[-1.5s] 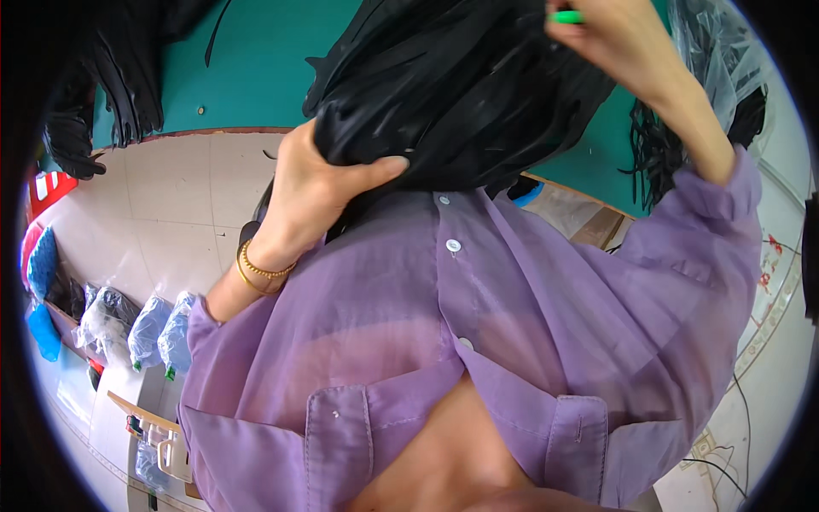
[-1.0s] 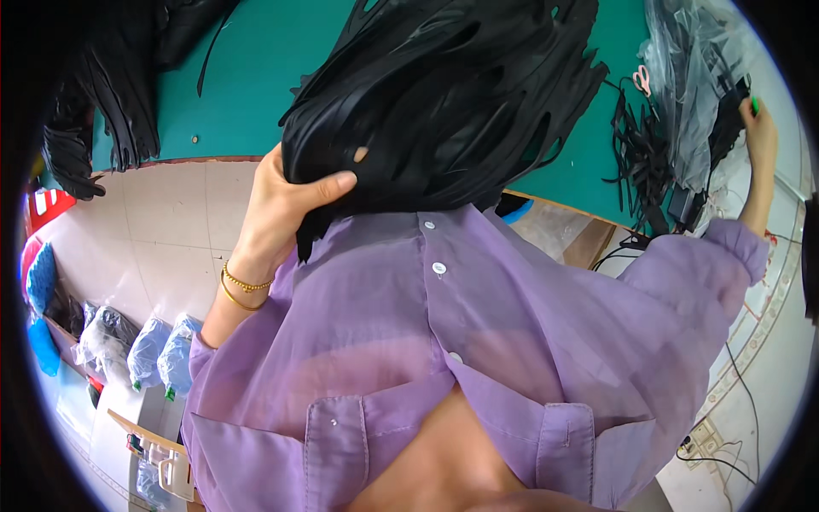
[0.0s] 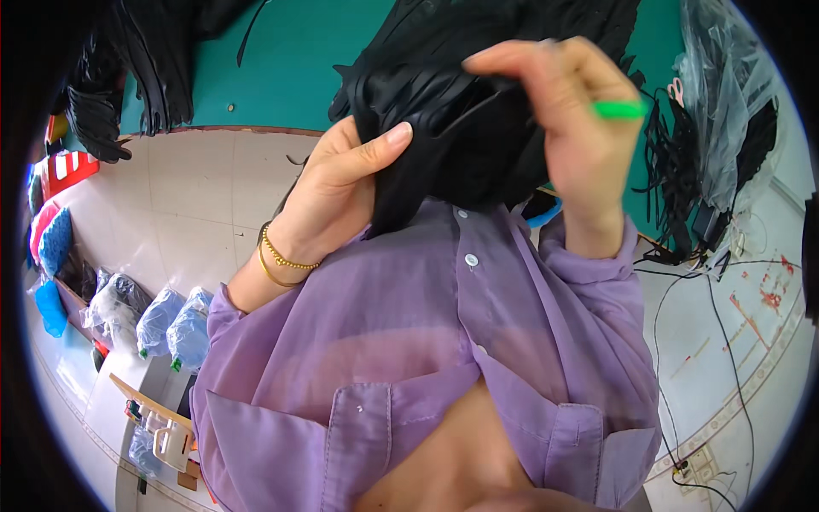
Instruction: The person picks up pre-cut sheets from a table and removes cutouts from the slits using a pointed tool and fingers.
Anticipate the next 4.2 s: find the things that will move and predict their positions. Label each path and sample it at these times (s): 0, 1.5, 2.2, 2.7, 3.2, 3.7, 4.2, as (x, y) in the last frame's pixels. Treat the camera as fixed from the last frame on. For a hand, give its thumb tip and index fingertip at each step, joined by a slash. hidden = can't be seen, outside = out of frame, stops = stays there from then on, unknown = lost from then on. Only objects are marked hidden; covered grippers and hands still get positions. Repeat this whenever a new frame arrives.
green-handled pointed tool: (612, 110) hidden (485, 132) hidden (652, 109) (711, 137) hidden
black slitted rubber sheet: (480, 109) (479, 102) (476, 74) (467, 105) (476, 53) (528, 36) (486, 38)
left hand: (396, 118)/(428, 109) (325, 107)/(365, 105) (355, 135)/(382, 117) (297, 100)/(313, 92) outside outside unknown

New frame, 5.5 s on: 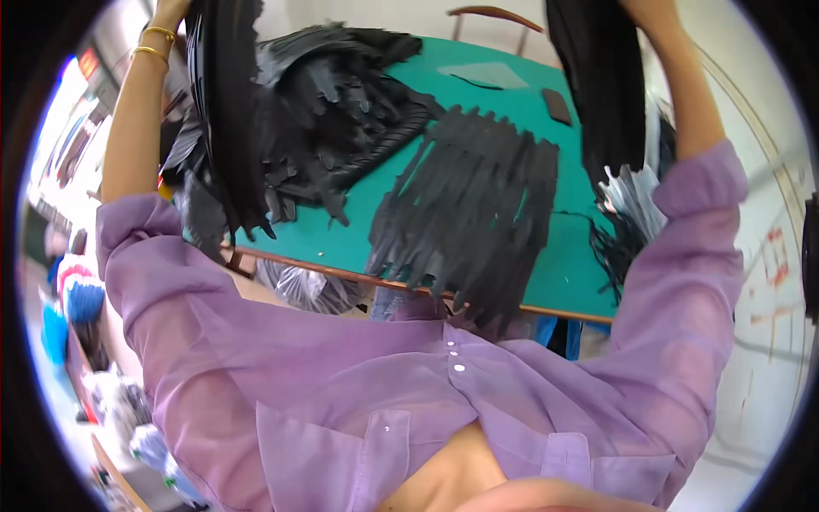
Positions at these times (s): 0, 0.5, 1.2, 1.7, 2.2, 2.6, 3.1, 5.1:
green-handled pointed tool: hidden hidden hidden (571, 151) (475, 203) (470, 208) (463, 242) (504, 229)
black slitted rubber sheet: (601, 77) (639, 122) (638, 160) (479, 224) (467, 264) (465, 270) (470, 274) (469, 283)

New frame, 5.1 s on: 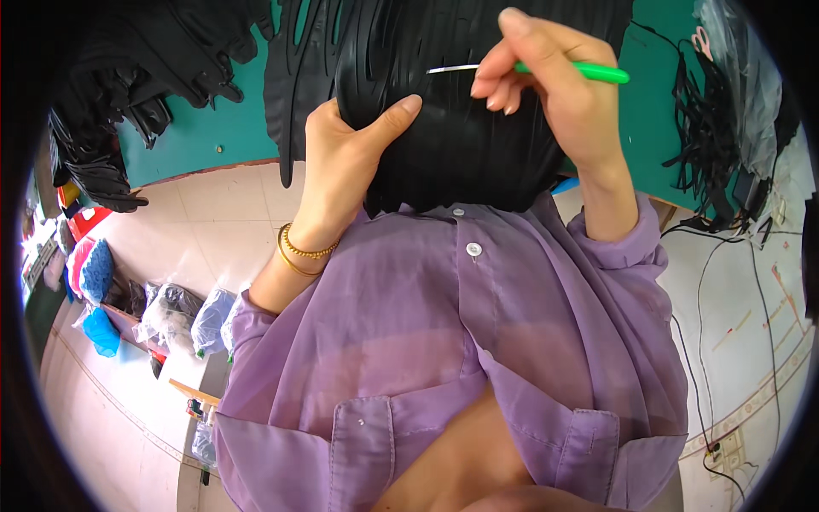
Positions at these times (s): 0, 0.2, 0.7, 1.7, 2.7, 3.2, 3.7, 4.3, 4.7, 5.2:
green-handled pointed tool: (544, 70) (528, 79) (496, 109) (547, 100) (575, 119) (555, 118) (600, 107) (575, 131) (562, 140) (584, 127)
left hand: (421, 102)/(417, 102) (420, 103)/(412, 99) (423, 112)/(409, 108) (434, 120)/(420, 114) (466, 123)/(452, 117) (464, 124)/(453, 106) (472, 130)/(466, 104) (468, 132)/(444, 147) (464, 133)/(437, 146) (485, 168)/(479, 130)
right hand: (505, 17)/(477, 66) (497, 33)/(471, 84) (446, 57)/(451, 79) (505, 58)/(486, 102) (551, 74)/(521, 115) (500, 68)/(508, 86) (582, 50)/(541, 98) (547, 80)/(517, 126) (487, 109)/(511, 139) (539, 74)/(537, 101)

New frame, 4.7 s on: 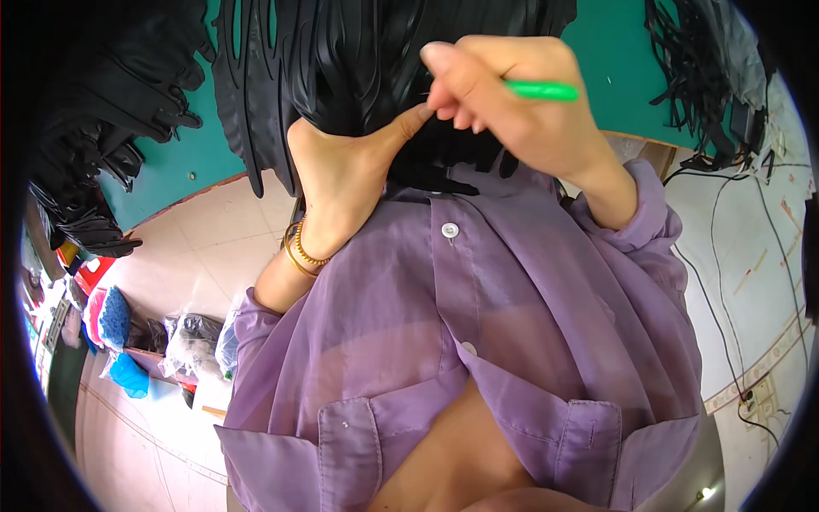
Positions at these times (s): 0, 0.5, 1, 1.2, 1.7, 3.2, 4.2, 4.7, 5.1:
green-handled pointed tool: (518, 90) (538, 69) (567, 109) (565, 112) (560, 127) (532, 103) outside (608, 47) (580, 105)
black slitted rubber sheet: (416, 77) (426, 82) (429, 88) (428, 89) (428, 83) (422, 85) (431, 81) (424, 74) (420, 82)
left hand: (420, 108)/(396, 127) (447, 138)/(437, 101) (442, 128)/(432, 88) (442, 127)/(432, 91) (438, 124)/(432, 98) (419, 115)/(421, 81) (417, 124)/(417, 112) (413, 138)/(409, 95) (396, 123)/(399, 76)
right hand: (426, 76)/(463, 101) (468, 23)/(480, 54) (538, 59)/(514, 111) (533, 66)/(510, 114) (510, 66)/(488, 97) (466, 100)/(464, 65) outside unknown

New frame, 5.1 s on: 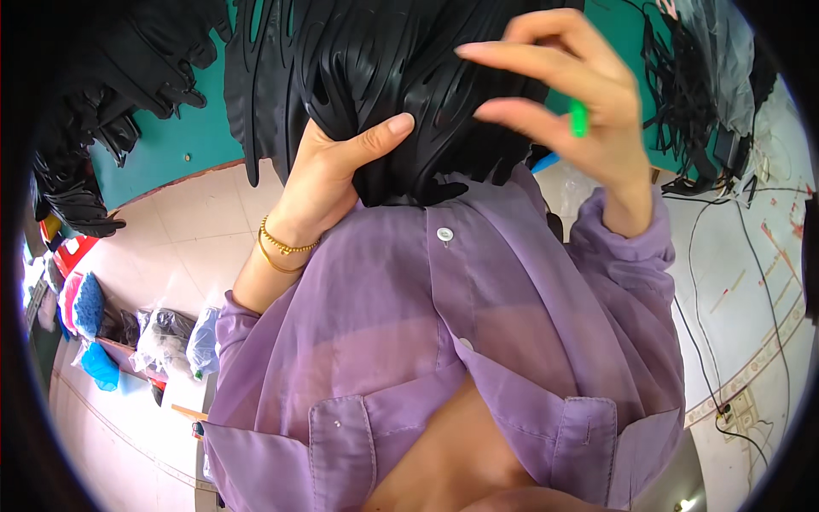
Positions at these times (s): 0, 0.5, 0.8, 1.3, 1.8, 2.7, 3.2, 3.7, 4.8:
green-handled pointed tool: (578, 115) (681, 5) (645, 26) (557, 89) (540, 99) (516, 141) outside hidden (762, 108)
black slitted rubber sheet: (429, 83) (426, 77) (430, 65) (422, 82) (413, 88) (416, 87) (437, 82) (441, 76) (435, 86)
left hand: (403, 120)/(409, 77) (398, 115)/(414, 81) (387, 111)/(405, 83) (387, 109)/(401, 75) (399, 104)/(410, 69) (403, 104)/(419, 85) (380, 95)/(397, 72) (399, 116)/(406, 88) (360, 106)/(402, 87)
right hand: (506, 86)/(501, 48) outside unknown

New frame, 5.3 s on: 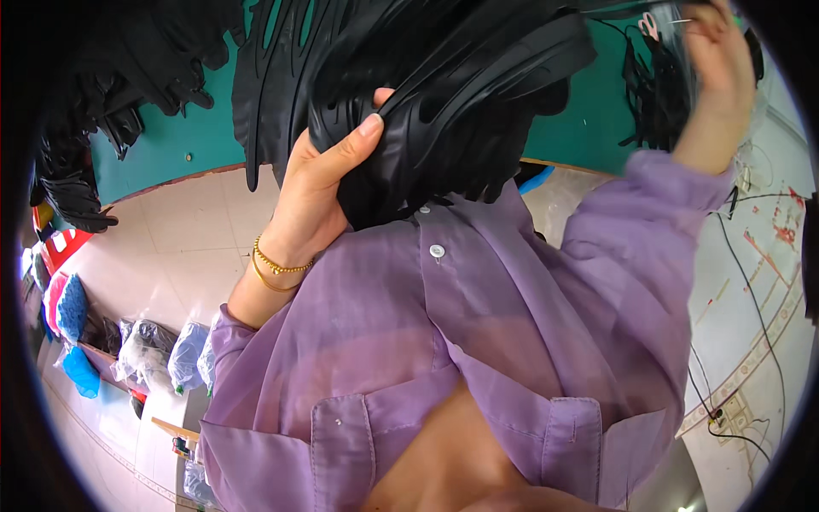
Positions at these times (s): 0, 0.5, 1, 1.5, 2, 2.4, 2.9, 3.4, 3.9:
green-handled pointed tool: (701, 20) (666, 44) (521, 62) outside (536, 48) (483, 129) outside hidden outside
black slitted rubber sheet: (448, 96) (451, 105) (453, 126) (460, 107) (452, 103) (452, 103) (461, 113) (437, 96) (435, 60)
left hand: (375, 119)/(395, 99) (361, 113)/(411, 112) (364, 118)/(415, 122) (362, 125)/(387, 109) (352, 145)/(358, 111) (372, 141)/(379, 117) (367, 141)/(370, 133) (312, 133)/(314, 134) (144, 85)/(125, 87)

